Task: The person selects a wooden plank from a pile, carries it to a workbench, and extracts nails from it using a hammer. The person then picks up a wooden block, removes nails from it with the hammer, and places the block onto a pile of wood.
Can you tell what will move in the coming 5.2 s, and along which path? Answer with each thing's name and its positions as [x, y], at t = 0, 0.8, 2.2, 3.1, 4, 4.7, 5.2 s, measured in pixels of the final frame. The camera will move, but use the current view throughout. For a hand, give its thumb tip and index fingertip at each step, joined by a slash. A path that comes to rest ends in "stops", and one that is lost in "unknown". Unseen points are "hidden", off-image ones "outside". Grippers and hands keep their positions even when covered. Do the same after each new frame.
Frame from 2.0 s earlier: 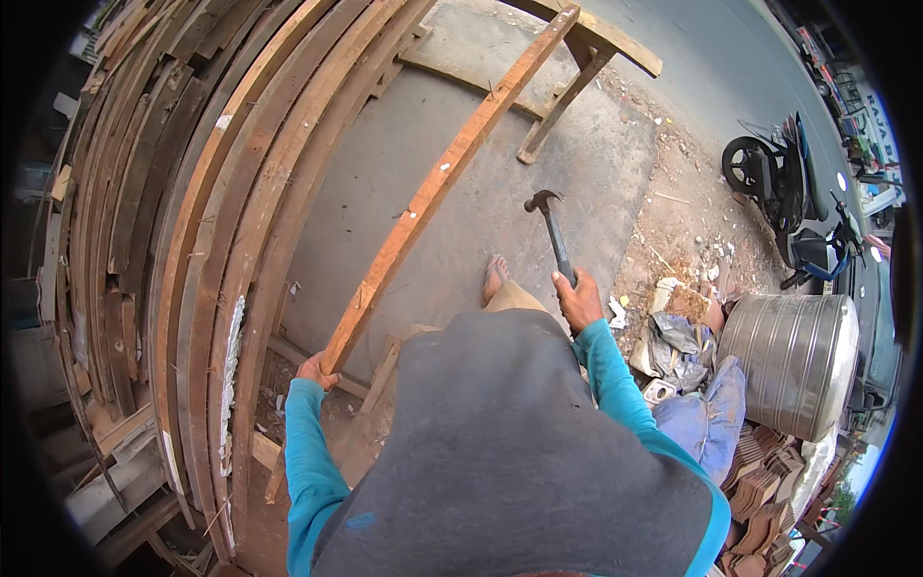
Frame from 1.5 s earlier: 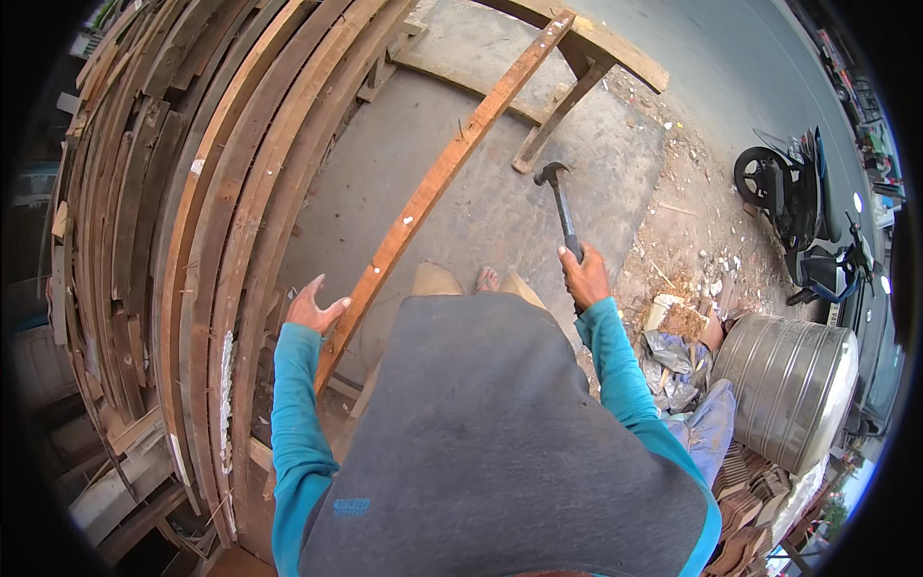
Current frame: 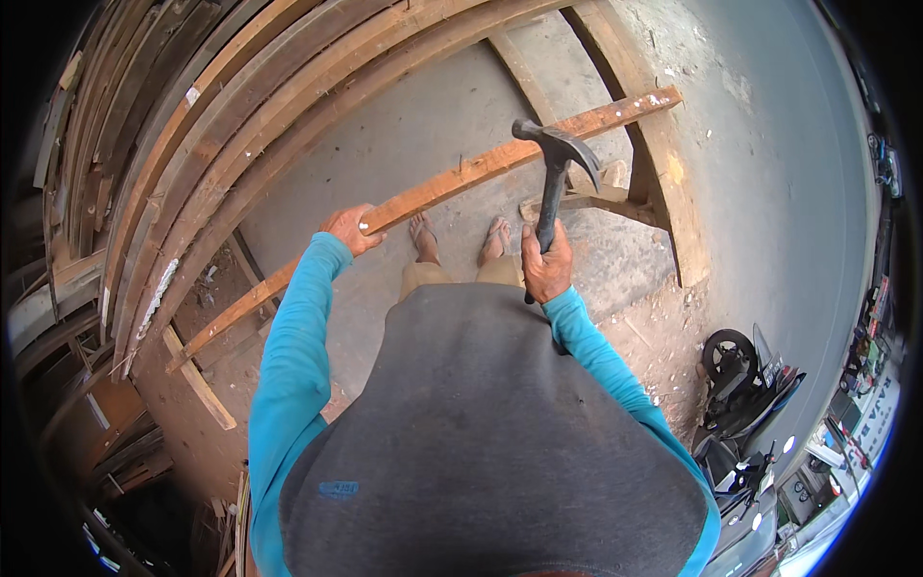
long reddish wooden plank: [378, 219] [378, 220] [380, 227] [383, 226] [411, 194] [423, 168] [540, 110]
claw hammer with black handle: [552, 195] [567, 198] [508, 238] [683, 342] [591, 234] [680, 237] [682, 202]
left hand: [381, 237]/[372, 214] [383, 244]/[373, 220] [371, 237]/[367, 218] [376, 243]/[372, 220] [375, 232]/[367, 205] [397, 206]/[377, 180] [541, 131]/[530, 100]
right hand: [522, 230]/[531, 232] [529, 237]/[539, 240] [525, 270]/[541, 260] [584, 318]/[589, 282] [588, 276]/[595, 279] [673, 234]/[667, 235] [676, 197]/[679, 197]

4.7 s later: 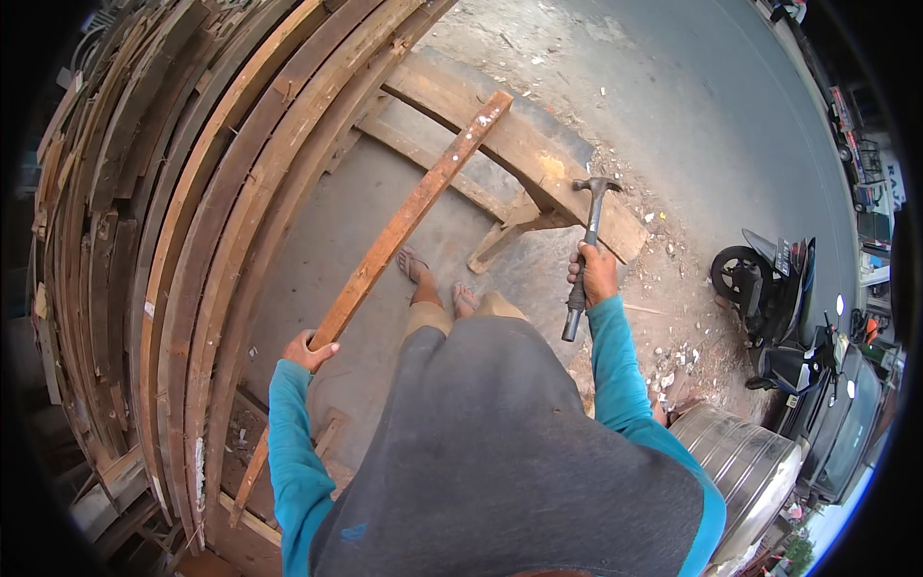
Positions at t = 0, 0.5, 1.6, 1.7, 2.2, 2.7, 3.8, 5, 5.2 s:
long reddish wooden plank: [346, 303] [404, 201] [399, 199] [400, 195] [401, 198] [403, 208] [393, 211] [432, 255] [450, 260]
claw hammer with black handle: [590, 242] [575, 207] [476, 134] [490, 115] [508, 74] [555, 80] [597, 128] [653, 220] [671, 221]
left hand: [336, 349]/[316, 332] [410, 230]/[392, 204] [394, 224]/[384, 205] [393, 225]/[383, 206] [397, 222]/[387, 196] [409, 224]/[393, 208] [401, 230]/[386, 218] [444, 274]/[418, 255] [457, 279]/[436, 263]
right hand: [580, 245]/[577, 248] [564, 209]/[572, 202] [491, 141]/[501, 127] [507, 148]/[515, 135] [492, 111]/[512, 112] [564, 90]/[551, 76] [613, 107]/[613, 114] [667, 198]/[668, 200] [682, 194]/[683, 197]

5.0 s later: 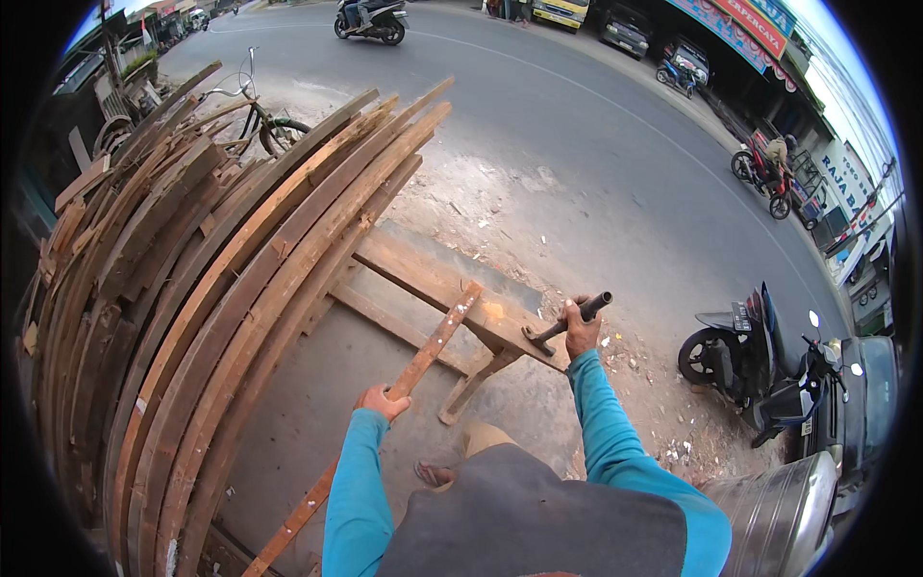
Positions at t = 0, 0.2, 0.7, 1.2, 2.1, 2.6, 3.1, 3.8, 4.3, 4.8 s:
long reddish wooden plank: [398, 389] [413, 392] [441, 376] [434, 365] [442, 377] [427, 378] [431, 366] [394, 419] [391, 430] [401, 424]
claw hammer with black handle: [562, 323] [580, 320] [608, 295] [595, 276] [573, 257] [536, 234] [480, 212] [485, 210] [493, 207] [475, 208]
left hand: [409, 402]/[388, 391] [419, 404]/[402, 396] [454, 393]/[433, 387] [450, 373]/[432, 368] [456, 379]/[438, 378] [444, 387]/[418, 377] [438, 375]/[425, 371] [445, 376]/[427, 370] [450, 383]/[429, 374] [453, 378]/[438, 369]
right hand: [568, 303]/[571, 304] [582, 295]/[585, 298] [596, 289]/[598, 292] [582, 269]/[585, 273] [557, 257]/[561, 264] [522, 217]/[526, 224] [469, 209]/[467, 211] [472, 196]/[465, 202] [485, 181]/[476, 190] [445, 198]/[456, 206]

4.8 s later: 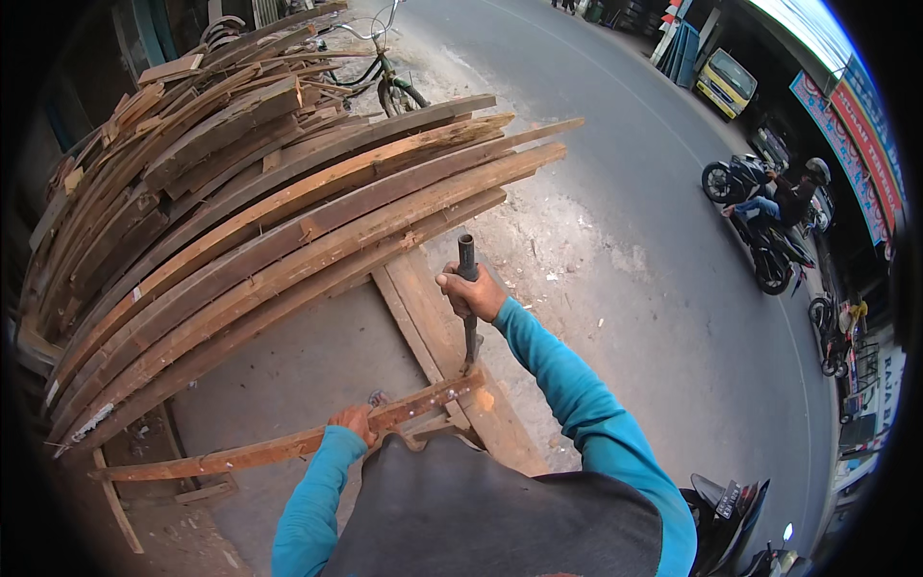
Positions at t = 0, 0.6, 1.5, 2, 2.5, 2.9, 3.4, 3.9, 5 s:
long reddish wooden plank: [303, 443] [301, 454] [305, 446] [300, 457] [299, 462] [298, 456] [302, 464] [313, 443] [279, 439]
claw hammer with black handle: [469, 306] [434, 333] [479, 339] [479, 357] [495, 362] [481, 346] [456, 347] [429, 333] [515, 404]
left hand: [372, 433]/[366, 416] [366, 441]/[364, 419] [369, 437]/[365, 412] [372, 446]/[368, 421] [384, 452]/[371, 425] [381, 448]/[367, 422] [373, 449]/[368, 433] [365, 427]/[366, 417] [368, 424]/[366, 410]
right hand: [439, 277]/[451, 290] [393, 319]/[404, 322] [447, 322]/[459, 328] [443, 346]/[459, 349] [468, 343]/[475, 349] [447, 326]/[462, 339] [419, 330]/[431, 340] [395, 316]/[405, 324] [502, 392]/[509, 388]

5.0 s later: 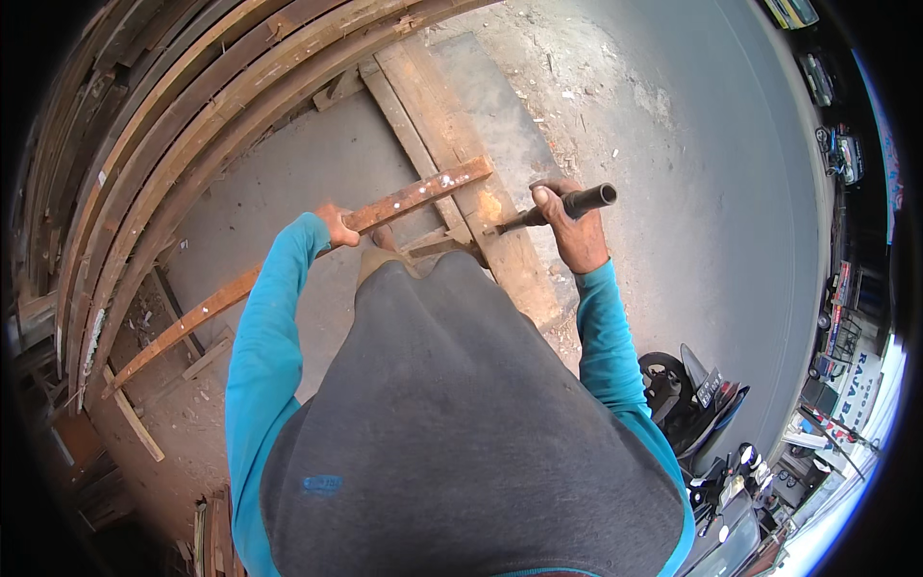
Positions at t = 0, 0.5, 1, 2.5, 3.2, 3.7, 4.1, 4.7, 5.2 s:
long reddish wooden plank: [252, 280] [255, 282] [293, 260] [276, 279] [277, 280] [271, 287] [272, 281] [272, 283] [273, 288]
claw hammer with black handle: [545, 213] [546, 291] [525, 282] [515, 239] [540, 268] [580, 328] [567, 306] [568, 297] [522, 278]
left hand: [355, 242]/[354, 225] [356, 245]/[352, 220] [380, 239]/[372, 209] [345, 263]/[332, 238] [345, 259]/[333, 239] [334, 263]/[324, 245] [337, 260]/[324, 239] [338, 264]/[326, 243] [326, 256]/[325, 247]
right hand: [532, 192]/[538, 192] [559, 304]/[542, 282] [520, 320]/[533, 286] [510, 280]/[522, 273] [504, 288]/[507, 287] [529, 329]/[517, 318] [522, 316]/[510, 311] [541, 303]/[523, 296] [506, 285]/[497, 296]

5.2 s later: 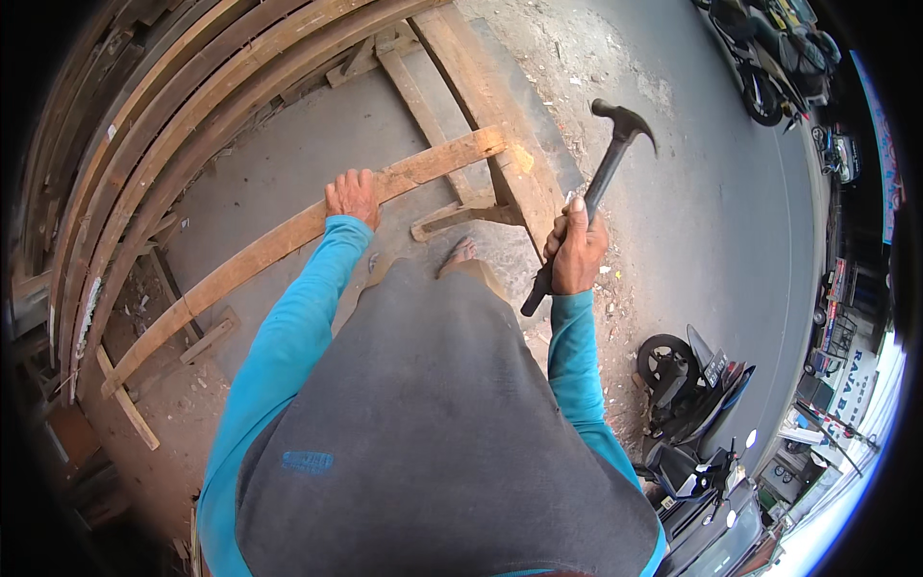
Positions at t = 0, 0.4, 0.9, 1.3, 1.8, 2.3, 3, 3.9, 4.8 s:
long reddish wooden plank: [300, 231] [302, 222] [299, 225] [296, 226] [300, 230] [297, 245] [238, 236] [247, 216] [247, 216]
claw hammer with black handle: [594, 195] [515, 212] [638, 227] [622, 166] [574, 198] [511, 227] [580, 263] [593, 225] [200, 347]
left hand: [365, 194]/[366, 183] [371, 192]/[370, 180] [370, 196]/[366, 178] [364, 192]/[363, 180] [374, 205]/[367, 182] [374, 209]/[367, 182] [350, 158]/[337, 152] [367, 254]/[343, 231] [327, 384]/[331, 384]
right hand: [581, 200]/[567, 216] [507, 222]/[513, 231] [612, 213]/[590, 215] [592, 181]/[578, 196] [552, 207]/[548, 222] [497, 243]/[502, 252] [562, 274]/[561, 280] [587, 229]/[591, 198] [152, 319]/[177, 315]

